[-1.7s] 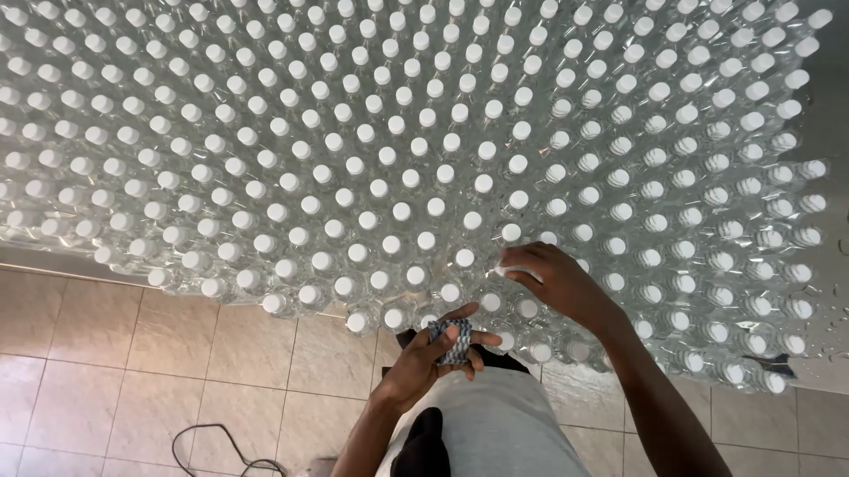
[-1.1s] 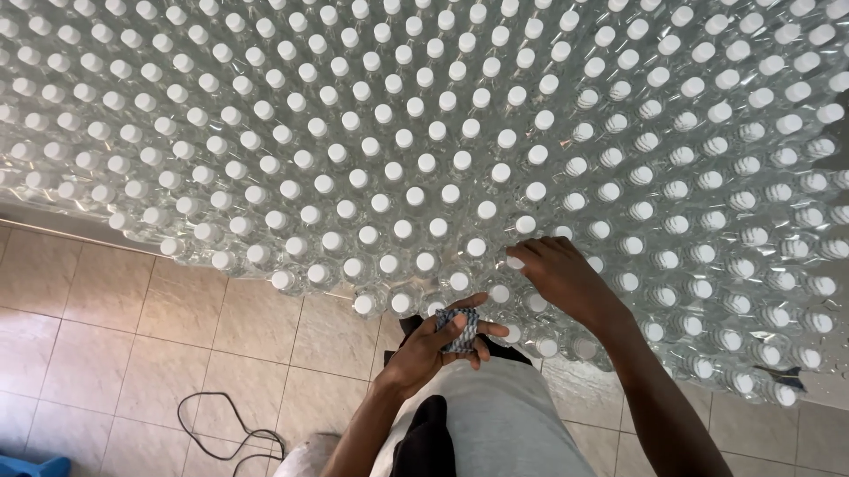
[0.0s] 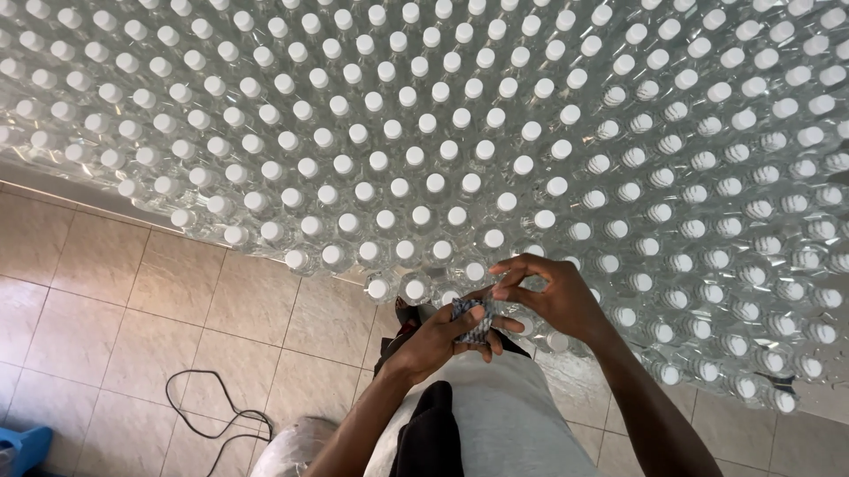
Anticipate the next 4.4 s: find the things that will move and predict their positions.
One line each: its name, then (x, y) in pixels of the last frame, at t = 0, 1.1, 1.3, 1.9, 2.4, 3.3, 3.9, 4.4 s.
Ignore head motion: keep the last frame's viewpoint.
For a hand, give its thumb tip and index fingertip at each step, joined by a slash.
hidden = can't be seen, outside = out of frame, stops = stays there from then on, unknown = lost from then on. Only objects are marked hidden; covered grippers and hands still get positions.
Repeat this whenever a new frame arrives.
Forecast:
stack of blue-and-white printed cap seals: (471, 322) (448, 324) (448, 325) (461, 324) (478, 328) (464, 327) stops
clear printed cap seal: (488, 293) (494, 238) stops
clear printed cap seal: hidden hidden hidden hidden (487, 306) (547, 219) stops
left hand: (481, 305)/(503, 292) (454, 309)/(477, 289) (455, 309)/(479, 290) (464, 310)/(488, 290) (489, 316)/(510, 303) (470, 311)/(488, 290) (474, 316)/(495, 296) (480, 320)/(505, 316)
right hand: (494, 298)/(493, 270) (503, 248)/(506, 241) (500, 251)/(497, 230) (507, 268)/(497, 240) (499, 318)/(495, 291) (552, 224)/(551, 219) (551, 235)/(549, 221) (479, 321)/(474, 302)

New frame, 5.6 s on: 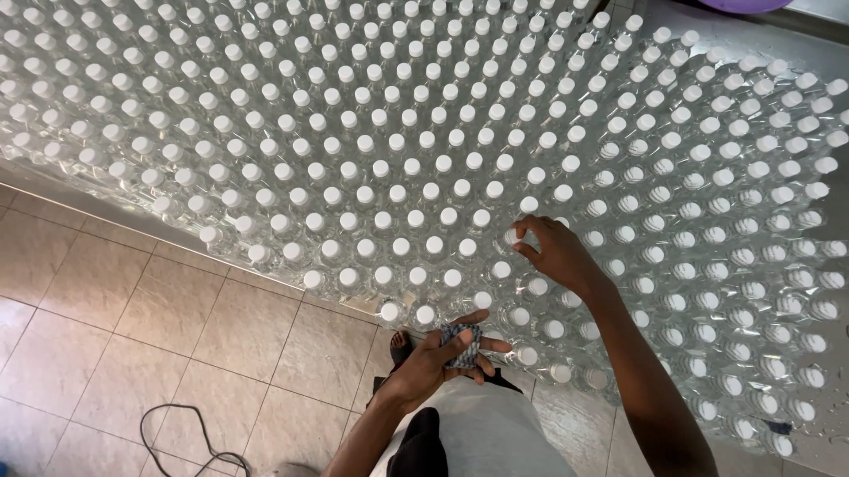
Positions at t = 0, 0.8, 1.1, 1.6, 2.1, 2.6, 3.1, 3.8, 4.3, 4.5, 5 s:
clear printed cap seal: hidden hidden (477, 321) (531, 256) (560, 223) (558, 225) (562, 227) (562, 227) hidden hidden hidden
clear printed cap seal: hidden hidden hidden hidden hidden hidden hidden (483, 312) (525, 189) (529, 201) (527, 207)
left hand: (470, 330)/(489, 311) (472, 327)/(491, 307) (487, 332)/(507, 338) (481, 321)/(497, 304) (469, 325)/(486, 308) (468, 331)/(485, 314) (472, 328)/(489, 309) (485, 325)/(507, 314) (460, 323)/(476, 306) (453, 322)/(470, 305) (460, 326)/(478, 308)
right hand: (517, 248)/(517, 234) (503, 298)/(495, 272) (484, 334)/(475, 315) (534, 258)/(527, 245) (569, 223)/(555, 216) (561, 235)/(565, 233) (552, 248)/(555, 231) (496, 315)/(489, 294) (531, 186)/(519, 179) (537, 194)/(522, 191) (533, 214)/(517, 203)

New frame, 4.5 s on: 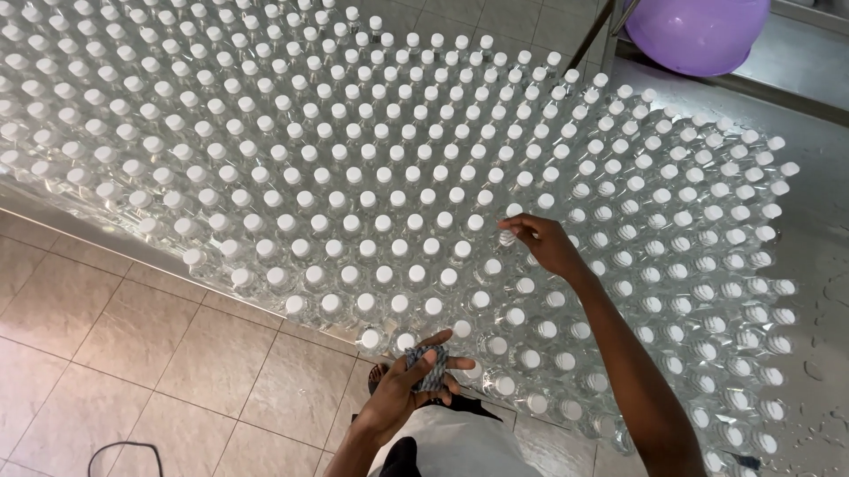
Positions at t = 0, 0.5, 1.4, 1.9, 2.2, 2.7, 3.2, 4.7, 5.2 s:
stack of blue-and-white printed cap seals: (427, 368) (431, 370) (442, 369) (421, 376) (425, 359) (443, 351) (443, 352) (431, 353) (433, 353)
clear printed cap seal: hidden hidden (444, 345) (519, 277) (538, 213) (540, 225) (538, 225) hidden hidden
left hand: (432, 349)/(449, 333) (439, 352)/(457, 335) (454, 355)/(478, 366) (429, 358)/(453, 345) (430, 341)/(453, 327) (450, 331)/(466, 321) (450, 333)/(467, 320) (436, 332)/(453, 319) (441, 333)/(457, 320)
right hand: (514, 228)/(500, 224) (510, 247)/(496, 236) (455, 357)/(446, 337) (521, 281)/(518, 260) (549, 211)/(534, 203) (542, 231)/(542, 231) (538, 236)/(536, 211) (547, 184)/(535, 180) (546, 206)/(548, 208)

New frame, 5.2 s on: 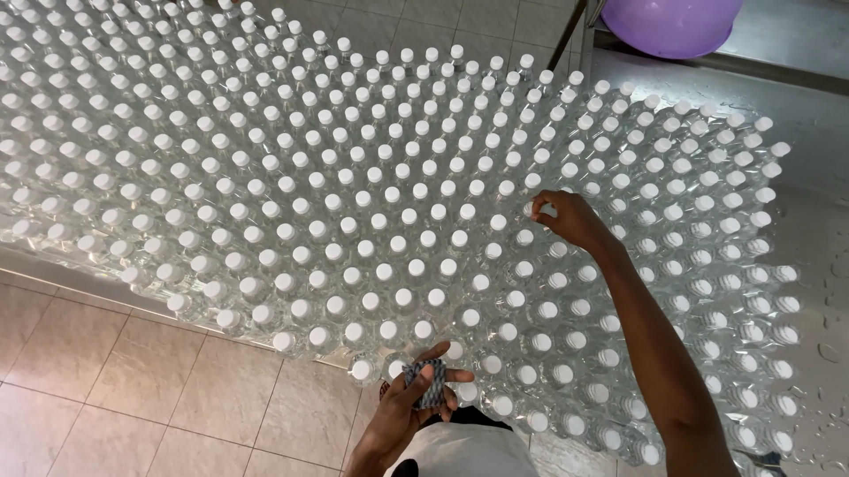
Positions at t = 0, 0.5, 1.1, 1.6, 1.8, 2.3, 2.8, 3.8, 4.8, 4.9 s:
stack of blue-and-white printed cap seals: (424, 384) (432, 381) (452, 383) (422, 380) (417, 383) (421, 382) (426, 382) (407, 381) (396, 391) (394, 389)
clear printed cap seal: hidden hidden (457, 354) (494, 216) (495, 215) (498, 221) (498, 220) hidden hidden hidden
clear printed cap seal: hidden hidden hidden hidden hidden hidden hidden (438, 290) (466, 212) (466, 212)
left hand: (429, 364)/(448, 346) (437, 364)/(454, 343) (461, 366)/(481, 349) (427, 360)/(445, 338) (419, 362)/(436, 339) (425, 361)/(444, 342) (431, 362)/(451, 344) (408, 363)/(425, 336) (396, 370)/(414, 346) (393, 371)/(413, 346)
right hand: (531, 215)/(534, 217) (536, 220)/(535, 203) (462, 367)/(454, 343) (498, 214)/(489, 206) (501, 211)/(484, 209) (502, 229)/(507, 224) (505, 233)/(491, 215) (451, 298)/(444, 281) (469, 218)/(473, 211) (470, 217)/(472, 209)

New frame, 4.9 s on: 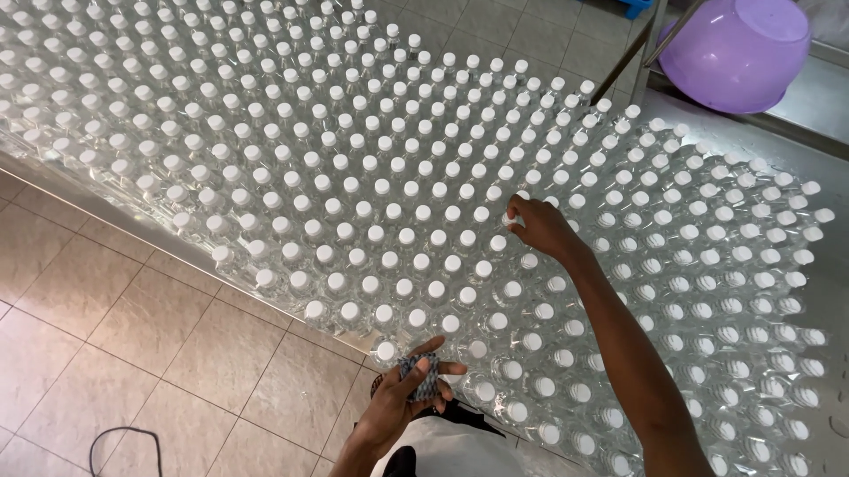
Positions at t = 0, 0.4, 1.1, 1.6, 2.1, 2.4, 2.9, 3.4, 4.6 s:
stack of blue-and-white printed cap seals: (421, 376) (425, 373) (442, 377) (403, 383) (397, 377) (395, 376) (396, 376) (426, 372) (398, 380)
clear printed cap seal: hidden hidden (456, 346) (472, 196) (478, 198) (481, 212) (482, 213) hidden hidden
clear printed cap seal: hidden hidden hidden hidden hidden hidden hidden (433, 348) (495, 236)
left hand: (425, 358)/(442, 339) (430, 353)/(445, 333) (453, 358)/(473, 337) (406, 364)/(422, 341) (399, 362)/(417, 340) (398, 361)/(417, 340) (398, 361)/(418, 339) (434, 355)/(456, 331) (399, 361)/(423, 342)
right hand: (509, 226)/(513, 219) (488, 277)/(487, 251) (465, 351)/(455, 324) (477, 188)/(468, 186) (483, 196)/(476, 189) (485, 211)/(481, 207) (490, 221)/(487, 214) (442, 359)/(435, 332) (503, 230)/(491, 222)

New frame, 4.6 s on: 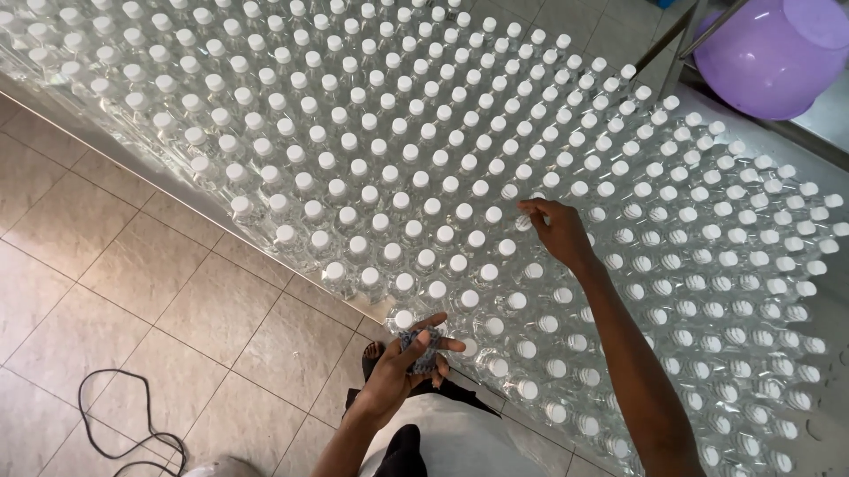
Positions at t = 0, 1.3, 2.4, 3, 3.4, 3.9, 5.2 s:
stack of blue-and-white printed cap seals: (421, 351) (422, 371) (403, 365) (371, 320) (337, 300) (322, 294) (320, 272)
clear printed cap seal: hidden (432, 348) (508, 246) (509, 246) hidden hidden hidden
clear printed cap seal: hidden hidden hidden hidden hidden (342, 278) (494, 164)
left hand: (426, 332)/(446, 316) (432, 354)/(457, 352) (409, 346)/(426, 324) (380, 303)/(405, 291) (346, 286)/(381, 275) (337, 282)/(378, 288) (328, 252)/(355, 245)
right hand: (532, 212)/(520, 202) (430, 371)/(432, 339) (511, 252)/(510, 250) (510, 260)/(514, 249) (366, 321)/(379, 288) (354, 287)/(353, 267) (489, 169)/(498, 170)

